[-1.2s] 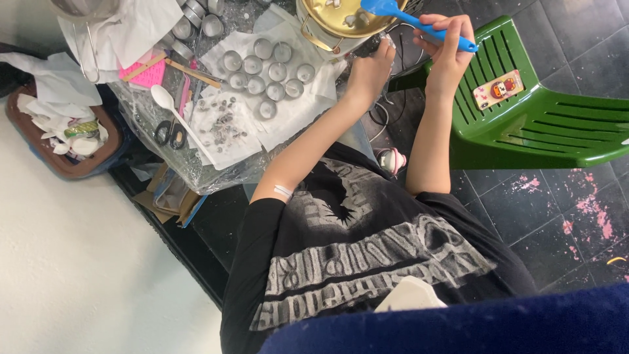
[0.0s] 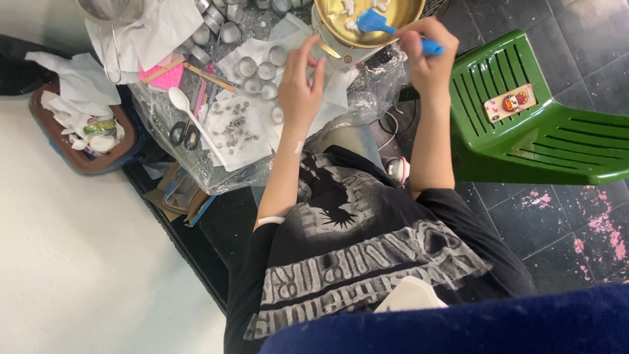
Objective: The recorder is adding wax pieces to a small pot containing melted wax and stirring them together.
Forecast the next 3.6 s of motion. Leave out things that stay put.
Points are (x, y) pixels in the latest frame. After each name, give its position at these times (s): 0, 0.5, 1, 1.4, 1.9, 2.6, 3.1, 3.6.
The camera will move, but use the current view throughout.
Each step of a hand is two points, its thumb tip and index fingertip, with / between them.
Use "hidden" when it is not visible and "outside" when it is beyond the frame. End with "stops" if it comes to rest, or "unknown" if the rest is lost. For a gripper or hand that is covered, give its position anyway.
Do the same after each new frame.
blue silicone spatula: (395, 31) (392, 19) (388, 8) outside (385, 11) outside (376, 5) (409, 15)
left hand: (323, 58)/(315, 39) (340, 61)/(319, 53) (343, 61)/(321, 55) (340, 58)/(320, 50) (343, 62)/(324, 51) stops

